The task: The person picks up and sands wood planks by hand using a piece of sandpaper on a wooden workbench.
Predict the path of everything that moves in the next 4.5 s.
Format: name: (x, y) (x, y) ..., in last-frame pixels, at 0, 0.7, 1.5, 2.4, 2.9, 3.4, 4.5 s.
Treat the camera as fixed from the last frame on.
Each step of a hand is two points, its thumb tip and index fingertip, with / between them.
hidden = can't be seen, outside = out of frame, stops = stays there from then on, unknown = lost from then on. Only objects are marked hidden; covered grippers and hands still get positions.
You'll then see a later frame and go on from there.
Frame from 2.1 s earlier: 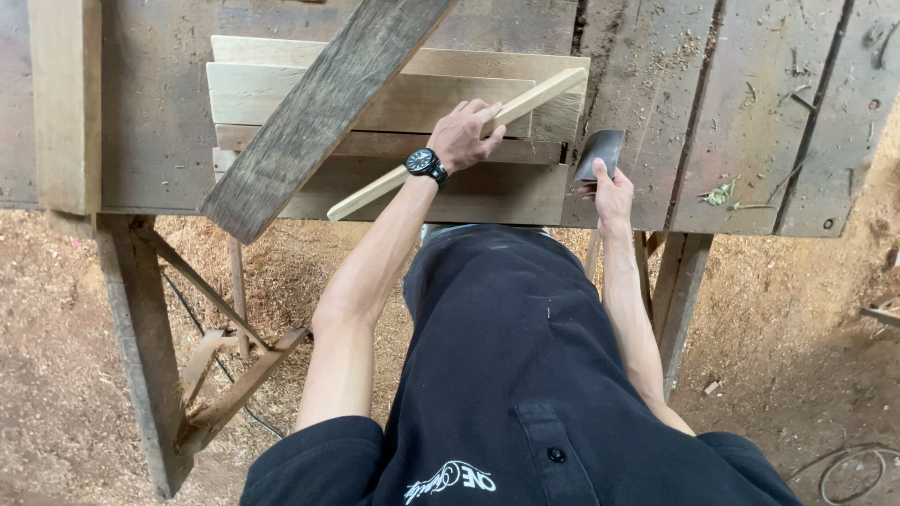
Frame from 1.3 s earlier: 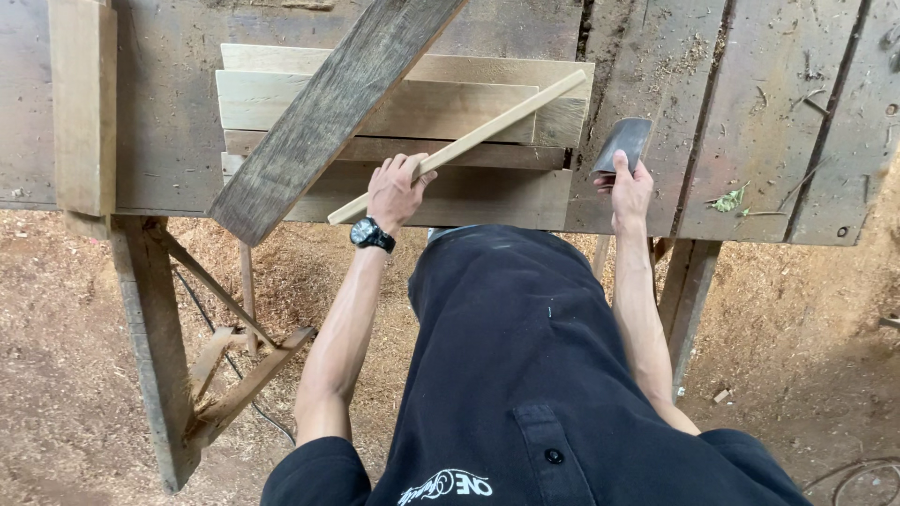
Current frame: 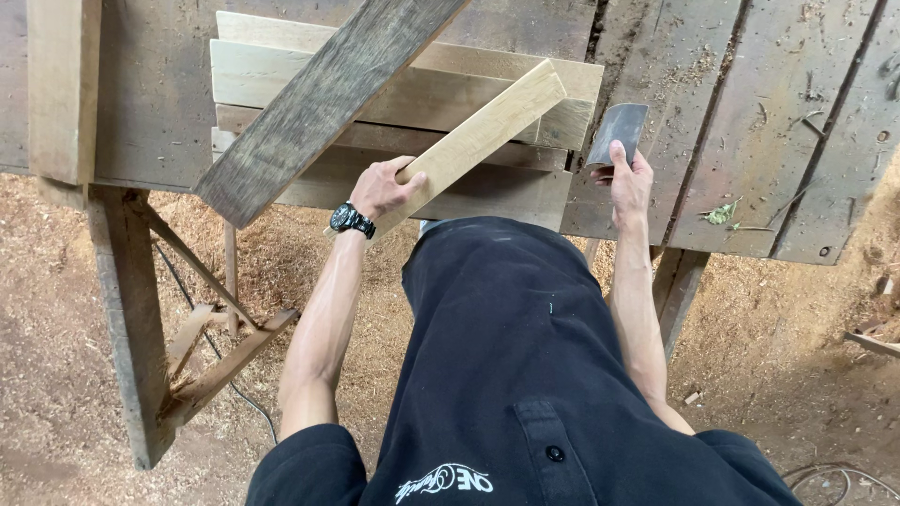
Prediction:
short light wooden plank: (465, 149) (473, 146) (491, 133) (533, 97) (533, 94) (573, 137) (574, 165)
dark piece of sandpaper: (617, 135) (591, 143) (497, 195) (561, 157) (567, 141) (734, 127) (600, 82)
left hand: (423, 176)/(415, 158) (442, 161)/(437, 162) (454, 158)/(460, 180) (540, 110)/(506, 89) (535, 126)/(536, 108) (536, 140)/(542, 189) (433, 161)/(442, 150)
right hand: (617, 143)/(607, 144) (589, 155)/(581, 156) (509, 209)/(508, 206) (567, 162)/(561, 156) (568, 175)/(553, 156) (712, 166)/(712, 142) (609, 105)/(608, 111)

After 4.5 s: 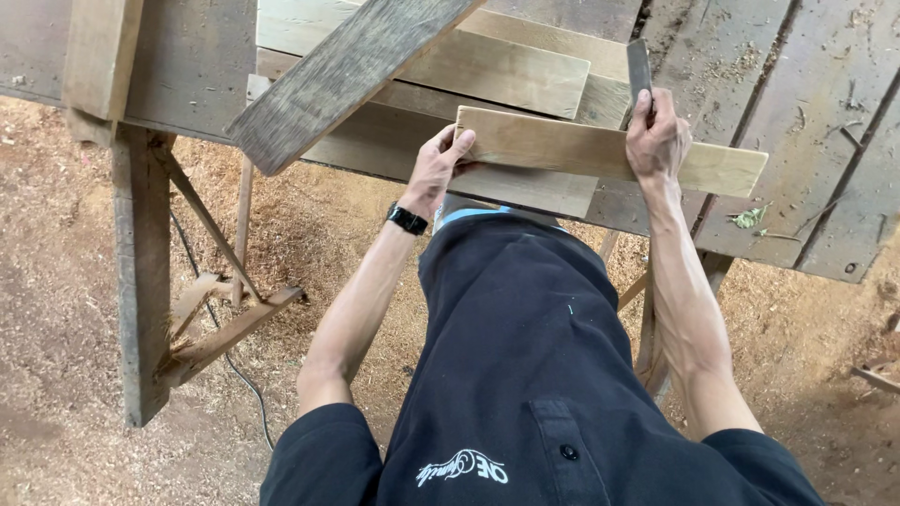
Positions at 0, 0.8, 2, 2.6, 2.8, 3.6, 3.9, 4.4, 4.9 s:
short light wooden plank: (607, 152) (583, 167) (520, 150) (496, 155) (496, 154) (489, 165) (486, 164) (485, 168) (487, 160)
dark piece of sandpaper: (640, 73) (596, 90) (684, 128) (633, 129) (625, 127) (610, 122) (612, 112) (616, 123) (620, 106)
left hand: (469, 134)/(477, 126) (496, 167)/(493, 132) (502, 179)/(502, 123) (540, 176)/(549, 121) (563, 137)/(546, 114) (544, 130)/(541, 97) stops
right hand: (647, 96)/(645, 103) (591, 113)/(593, 116) (688, 154)/(688, 148) (624, 166)/(629, 146) (619, 155)/(620, 131) (609, 145)/(604, 122) (607, 137)/(602, 121) (612, 144)/(606, 128) (623, 137)/(614, 121)

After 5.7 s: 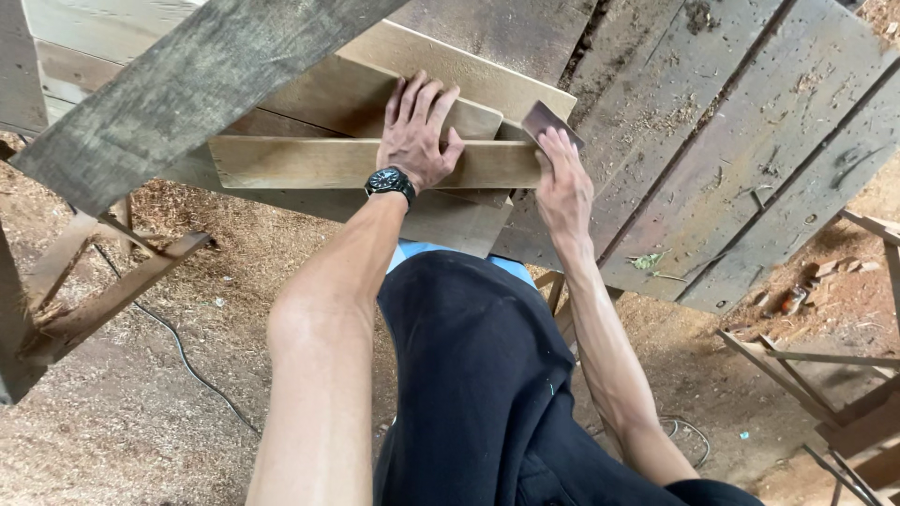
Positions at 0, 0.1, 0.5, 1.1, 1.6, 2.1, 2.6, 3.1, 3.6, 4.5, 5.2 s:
right hand: (543, 157)/(541, 135) (540, 154)/(537, 131) (543, 155)/(545, 130) (550, 157)/(545, 130) (552, 152)/(546, 131) (561, 174)/(549, 145) (543, 155)/(539, 130) (553, 164)/(543, 136) (544, 158)/(538, 131) (546, 155)/(540, 127) (543, 168)/(538, 139)

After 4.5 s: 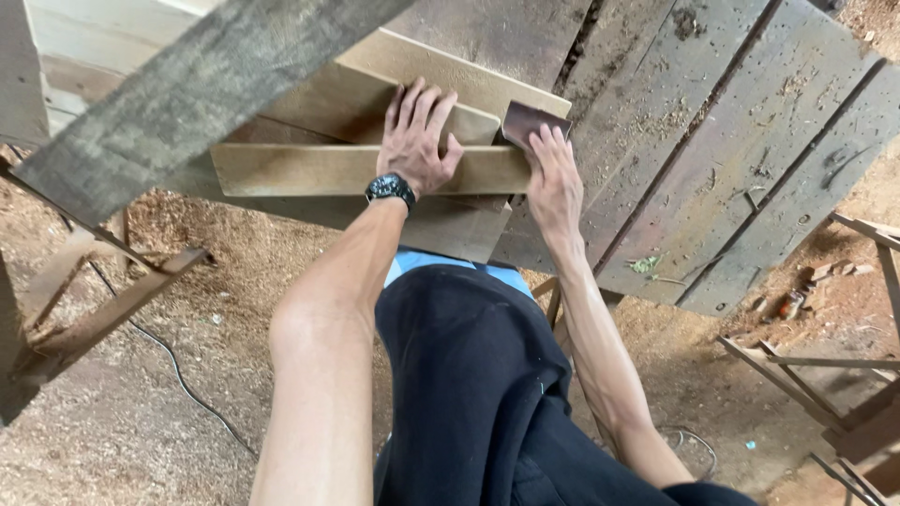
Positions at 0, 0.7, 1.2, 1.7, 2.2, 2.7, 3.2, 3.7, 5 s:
dark piece of sandpaper: (534, 128) (533, 145) (530, 128) (530, 145) (532, 126) (532, 130) (529, 133) (527, 123) (529, 152)
right hand: (540, 160)/(534, 133) (538, 172)/(532, 144) (534, 165)/(529, 138) (535, 179)/(529, 149) (534, 153)/(533, 127) (531, 163)/(529, 139) (536, 174)/(525, 137) (524, 158)/(528, 132) (529, 177)/(530, 150)

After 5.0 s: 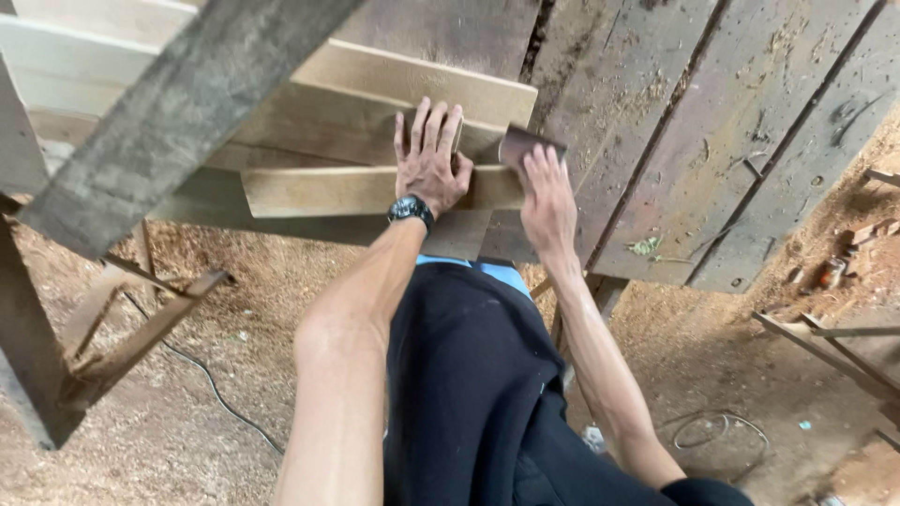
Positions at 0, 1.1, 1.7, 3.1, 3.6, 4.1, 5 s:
dark piece of sandpaper: (530, 149) (530, 134) (536, 164) (536, 163) (540, 166) (536, 175) (538, 173)
left hand: (459, 162)/(456, 108) (457, 153)/(454, 103) (461, 154)/(457, 102) (418, 145)/(412, 98) (416, 150)/(413, 107) stops
right hand: (534, 174)/(531, 147) (518, 162)/(521, 139) (529, 191)/(529, 167) (527, 184)/(530, 166) (528, 188)/(532, 171) (528, 199)/(531, 179) (535, 189)/(535, 172)

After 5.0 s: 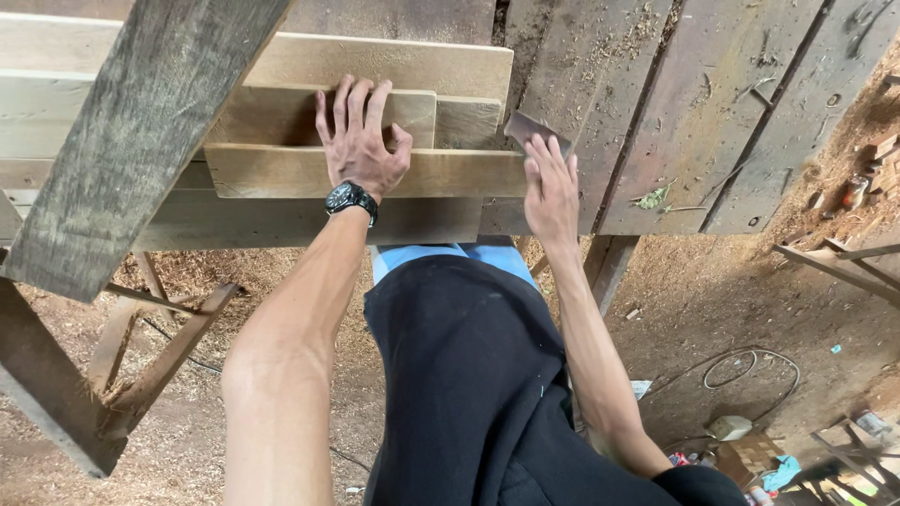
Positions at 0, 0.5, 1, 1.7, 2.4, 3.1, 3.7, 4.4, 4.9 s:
right hand: (535, 154)/(532, 134) (543, 160)/(543, 137) (559, 161)/(550, 164) (549, 157)/(552, 134) (544, 161)/(538, 137) (529, 168)/(528, 146) (526, 166)/(526, 145) (522, 157)/(521, 137) (521, 166)/(521, 144)

